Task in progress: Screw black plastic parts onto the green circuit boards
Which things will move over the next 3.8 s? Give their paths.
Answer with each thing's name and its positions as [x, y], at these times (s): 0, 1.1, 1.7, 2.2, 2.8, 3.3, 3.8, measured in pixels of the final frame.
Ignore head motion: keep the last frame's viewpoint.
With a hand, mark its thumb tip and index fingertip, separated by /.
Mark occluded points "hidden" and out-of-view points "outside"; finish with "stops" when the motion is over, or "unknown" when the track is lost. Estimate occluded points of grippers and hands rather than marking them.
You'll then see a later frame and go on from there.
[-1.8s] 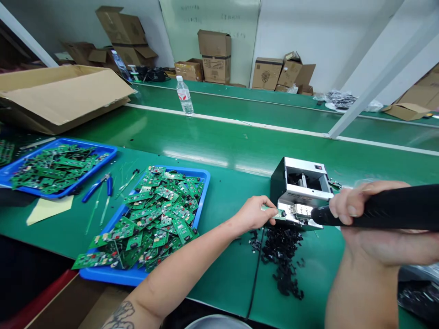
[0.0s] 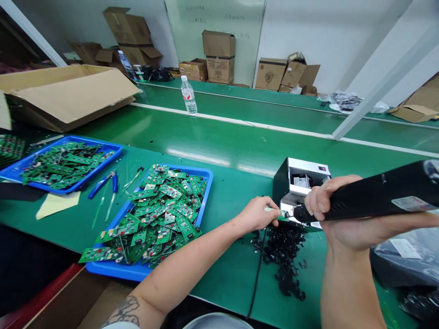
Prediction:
black electric screwdriver: [364, 195] hidden [331, 232] stops
green circuit board: [280, 215] [265, 202] [266, 217] [279, 245] [285, 258] stops
small black plastic part: hidden hidden hidden [305, 265] [296, 264] stops
left hand: [283, 213]/[279, 214] [267, 199]/[262, 197] [278, 218]/[274, 220] [286, 246]/[293, 253] [292, 262]/[295, 265] [293, 262]/[294, 262] [292, 260]/[294, 261]

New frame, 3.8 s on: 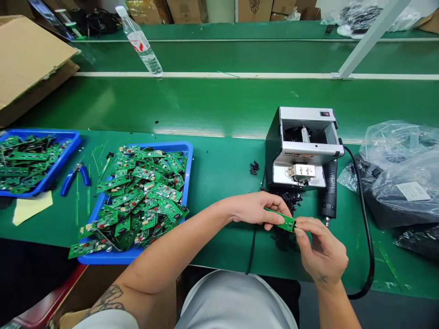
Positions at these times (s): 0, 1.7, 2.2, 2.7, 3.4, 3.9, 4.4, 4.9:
black electric screwdriver: [330, 188] [330, 188] [403, 184] hidden outside hidden [409, 101] outside
green circuit board: [283, 220] [266, 180] stops
left hand: [287, 223]/[289, 223] [271, 181]/[270, 180] [271, 179]/[271, 178] [274, 178]/[268, 178] stops
right hand: [297, 231]/[298, 229] [323, 180]/[342, 173] [385, 182]/[381, 172] unknown

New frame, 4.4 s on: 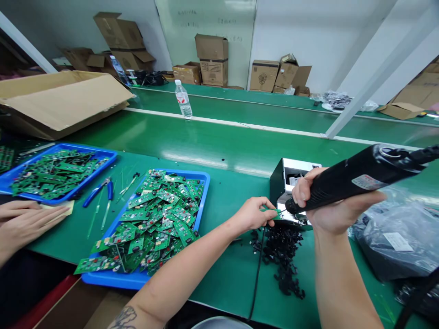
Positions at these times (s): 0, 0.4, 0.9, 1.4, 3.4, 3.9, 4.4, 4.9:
black electric screwdriver: [350, 179] [367, 188] [376, 199] [376, 202] hidden hidden [325, 229] [325, 229]
green circuit board: [273, 214] [274, 214] [275, 214] [273, 214] [240, 178] [276, 160] stops
green circuit board: hidden hidden hidden hidden hidden hidden [199, 178] [236, 193]
left hand: [278, 214]/[275, 214] [279, 213]/[275, 215] [278, 214]/[274, 215] [279, 214]/[274, 215] [242, 185]/[241, 169] [198, 191]/[193, 187] [203, 181]/[201, 178] [238, 190]/[236, 188]
right hand: [399, 203]/[308, 181] [435, 211]/[324, 183] [436, 224]/[335, 193] outside/[338, 193] unknown

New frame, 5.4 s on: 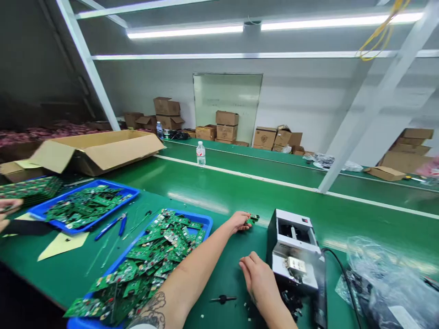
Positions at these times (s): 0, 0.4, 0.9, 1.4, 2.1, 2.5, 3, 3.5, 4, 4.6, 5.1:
black electric screwdriver: [320, 294] [320, 294] [320, 294] [320, 294] [320, 294] [324, 296] [376, 290] [358, 258] [346, 260] [320, 230] [312, 229]
green circuit board: [250, 221] [244, 239] [252, 262] [250, 267] [255, 268] [268, 265] [271, 264] [272, 265] stops
small black plastic part: [250, 264] [247, 270] [265, 264] [260, 272] [263, 270] [275, 265] [276, 263] [277, 265] [277, 265] [280, 266] [280, 267]
left hand: [254, 218]/[254, 218] [248, 239]/[250, 238] [255, 262]/[252, 262] [256, 270]/[257, 268] [260, 268]/[259, 269] [272, 263]/[270, 263] [274, 263]/[270, 265] [275, 263]/[270, 265] [275, 264]/[272, 266] [277, 264]/[275, 268] [278, 266]/[276, 269]
right hand: [244, 262]/[240, 266] [247, 268]/[246, 272] [266, 263]/[263, 267] [262, 269]/[258, 275] [295, 265]/[288, 262] [317, 272]/[328, 276] [370, 276]/[362, 271] [399, 279]/[331, 241] [399, 291]/[322, 248] [366, 245]/[302, 224] [349, 241]/[294, 227]

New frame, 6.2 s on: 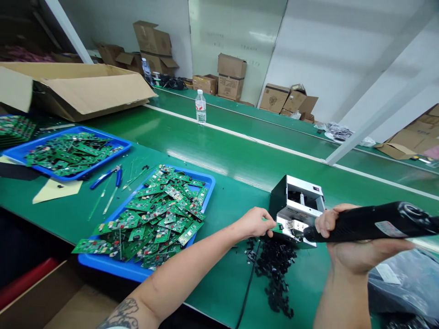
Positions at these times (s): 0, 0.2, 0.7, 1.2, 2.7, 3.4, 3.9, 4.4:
black electric screwdriver: [367, 224] [365, 225] [358, 211] [354, 208] [323, 246] [320, 252] stops
green circuit board: [275, 227] [276, 226] [276, 227] [275, 227] [263, 213] [257, 213] [276, 254] [279, 268]
small black plastic part: hidden hidden hidden hidden hidden hidden [288, 281] [288, 271]
left hand: [276, 226]/[274, 228] [275, 227]/[274, 229] [276, 226]/[274, 230] [276, 225]/[274, 229] [266, 211]/[261, 210] [268, 211]/[264, 212] [281, 260]/[279, 256] [288, 273]/[282, 267]
right hand: [431, 255]/[335, 213] outside/[339, 214] outside/[327, 200] [419, 235]/[320, 200] [321, 228]/[317, 233] [313, 270]/[310, 266] [294, 286]/[291, 284] [293, 281]/[289, 275]

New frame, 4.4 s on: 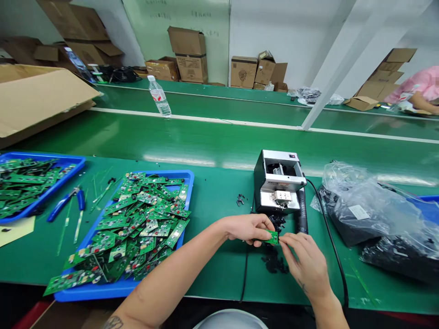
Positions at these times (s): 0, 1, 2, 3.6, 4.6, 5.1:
black electric screwdriver: [302, 212] [302, 212] [302, 212] [371, 184] [324, 165] [312, 162]
green circuit board: [270, 238] [270, 238] [271, 237] [256, 199] [259, 202] [260, 203]
left hand: [277, 240]/[273, 236] [276, 240]/[273, 237] [275, 240]/[274, 237] [262, 199]/[258, 199] [265, 202]/[260, 202] [264, 202]/[260, 202]
right hand: [284, 244]/[280, 240] [283, 243]/[279, 241] [282, 242]/[280, 241] outside/[342, 178] [383, 167]/[301, 163] [357, 164]/[289, 161]

